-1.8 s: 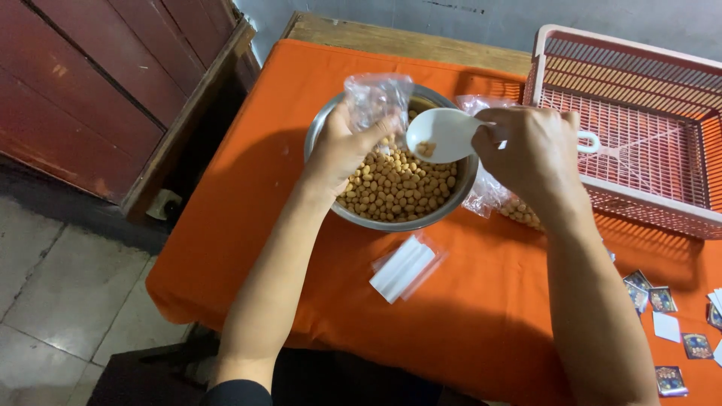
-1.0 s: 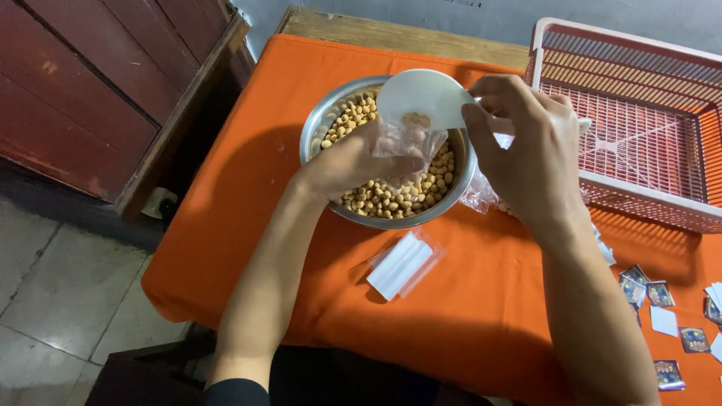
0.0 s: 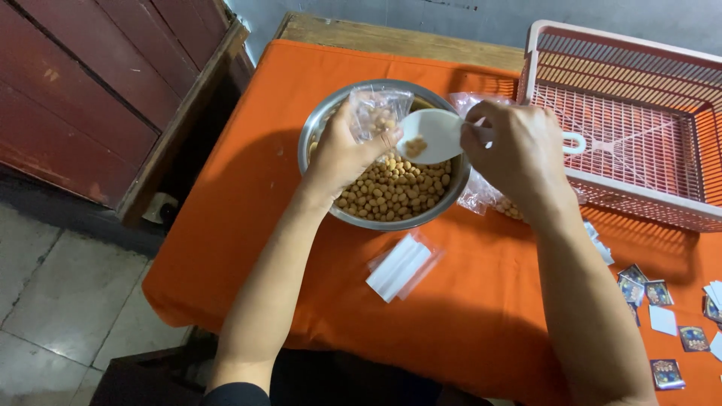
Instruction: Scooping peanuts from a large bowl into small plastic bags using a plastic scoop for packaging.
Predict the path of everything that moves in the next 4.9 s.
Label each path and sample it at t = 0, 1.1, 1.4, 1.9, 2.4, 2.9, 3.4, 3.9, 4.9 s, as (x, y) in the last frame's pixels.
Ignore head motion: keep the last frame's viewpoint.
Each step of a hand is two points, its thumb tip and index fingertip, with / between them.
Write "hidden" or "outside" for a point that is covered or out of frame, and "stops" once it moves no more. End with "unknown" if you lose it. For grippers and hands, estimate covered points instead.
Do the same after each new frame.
white plastic scoop: (442, 136) (456, 86) (442, 143) (459, 118) (451, 104) (444, 103) (440, 106) (423, 155) (469, 97)
small clear plastic bag of peanuts: (378, 117) (407, 146) (400, 138) (402, 149) (410, 158) (413, 155) (411, 156) (381, 115) (409, 151)
left hand: (405, 137)/(383, 102) (417, 168)/(423, 137) (418, 162)/(409, 116) (421, 170)/(417, 136) (430, 181)/(424, 159) (420, 176)/(428, 134) (421, 174)/(429, 141) (407, 139)/(379, 100) (418, 171)/(428, 139)
right hand: (466, 132)/(470, 123) (488, 102)/(486, 89) (461, 137)/(457, 141) (489, 119)/(481, 108) (479, 111)/(482, 89) (475, 106)/(475, 95) (472, 103)/(473, 92) (445, 140)/(443, 137) (497, 94)/(498, 91)

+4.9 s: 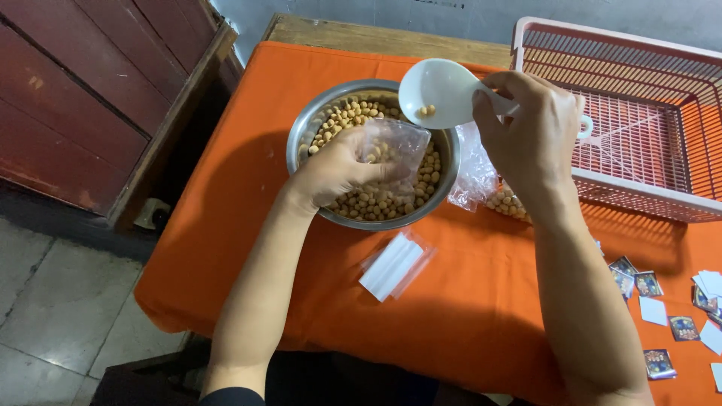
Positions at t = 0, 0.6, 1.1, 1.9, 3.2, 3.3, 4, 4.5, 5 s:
white plastic scoop: (453, 96) (435, 86) (414, 169) (450, 128) (409, 161) (411, 165) (452, 97) (432, 92) (406, 174)
small clear plastic bag of peanuts: (395, 151) (394, 146) (362, 110) (368, 116) (359, 110) (358, 110) (392, 157) (395, 149) (361, 112)
left hand: (404, 171)/(413, 138) (405, 170)/(411, 134) (393, 120)/(366, 97) (404, 135)/(384, 113) (388, 125)/(368, 94) (385, 123)/(365, 94) (404, 163)/(410, 146) (407, 167)/(409, 142) (388, 123)/(365, 100)
right hand: (480, 92)/(481, 89) (465, 84)/(467, 91) (430, 156)/(436, 151) (473, 117)/(477, 114) (432, 150)/(426, 144) (432, 151)/(431, 145) (473, 109)/(476, 92) (462, 102)/(463, 93) (420, 162)/(425, 158)

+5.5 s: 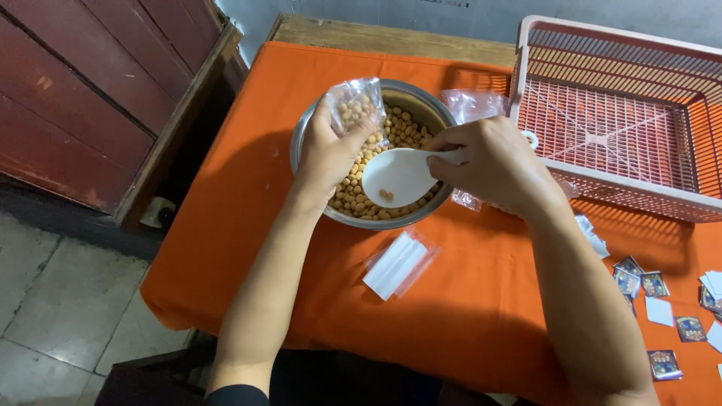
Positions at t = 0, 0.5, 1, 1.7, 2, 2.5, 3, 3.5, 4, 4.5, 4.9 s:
white plastic scoop: (412, 174) (407, 175) (451, 133) (439, 96) (422, 144) (407, 176) (460, 118) (436, 109) (417, 144) (397, 167) (403, 179)
small clear plastic bag of peanuts: (358, 112) (360, 112) (380, 146) (405, 153) (385, 118) (368, 106) (398, 151) (406, 161) (372, 109) (367, 105) (365, 102)
left hand: (381, 116)/(350, 91) (381, 118)/(350, 92) (391, 161)/(399, 127) (413, 173)/(420, 137) (403, 143)/(389, 103) (385, 121)/(365, 91) (405, 161)/(415, 136) (414, 174)/(424, 155) (393, 125)/(376, 93) (394, 113)/(376, 87) (385, 113)/(366, 88)
right hand: (432, 162)/(428, 150) (425, 162)/(425, 157) (487, 120)/(479, 113) (472, 109)/(473, 98) (444, 136)/(440, 132) (424, 164)/(429, 159) (491, 114)/(489, 110) (468, 110)/(472, 104) (439, 132)/(436, 134) (418, 157)/(416, 150) (422, 163)/(419, 157)

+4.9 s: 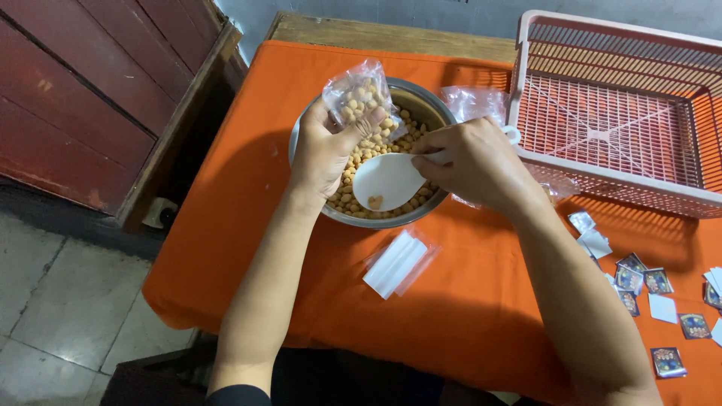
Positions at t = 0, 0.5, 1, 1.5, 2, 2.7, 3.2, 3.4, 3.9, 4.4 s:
white plastic scoop: (402, 178) (439, 124) (425, 99) (404, 169) (432, 151) (464, 101) (431, 94) (436, 107) (410, 175) (421, 177)
small clear plastic bag of peanuts: (362, 100) (377, 147) (396, 150) (365, 111) (362, 105) (394, 146) (394, 149) (384, 131) (359, 108) (361, 112)
left hand: (382, 112)/(362, 87) (392, 155)/(402, 122) (408, 163)/(419, 135) (387, 113)/(372, 92) (388, 121)/(366, 93) (403, 162)/(408, 133) (406, 164)/(409, 129) (401, 147)/(395, 113) (384, 114)/(351, 86) (377, 107)/(362, 96)
right hand: (420, 162)/(417, 156) (472, 120)/(466, 111) (460, 109)/(455, 91) (429, 155)/(418, 155) (453, 140)/(451, 133) (491, 102)/(488, 97) (464, 105)/(462, 90) (461, 107)/(456, 98) (424, 159)/(425, 151) (443, 158)/(437, 145)

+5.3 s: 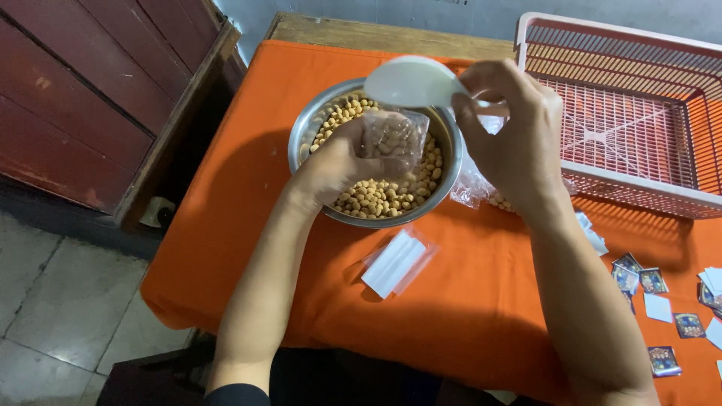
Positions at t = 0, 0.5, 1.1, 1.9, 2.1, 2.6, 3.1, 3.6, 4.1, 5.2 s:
white plastic scoop: (430, 86) (401, 163) (429, 155) (440, 80) (431, 129) (418, 156) (459, 100) (435, 119) (394, 181) hidden
small clear plastic bag of peanuts: (394, 139) (369, 111) (358, 104) (394, 142) (383, 128) (360, 107) (400, 161) (394, 141) (390, 139) (413, 164)
left hand: (405, 165)/(406, 125) (385, 126)/(367, 97) (386, 119)/(364, 95) (403, 165)/(415, 126) (399, 141)/(397, 110) (391, 112)/(375, 86) (412, 176)/(422, 151) (413, 157)/(414, 125) (413, 164)/(417, 111) (421, 195)/(411, 166)
right hand: (461, 97)/(460, 85) (424, 148)/(419, 146) (454, 140)/(452, 131) (473, 96)/(468, 81) (453, 124)/(443, 122) (445, 142)/(440, 137) (494, 99)/(484, 95) (460, 119)/(456, 116) (418, 138)/(409, 98) (410, 139)/(403, 124)

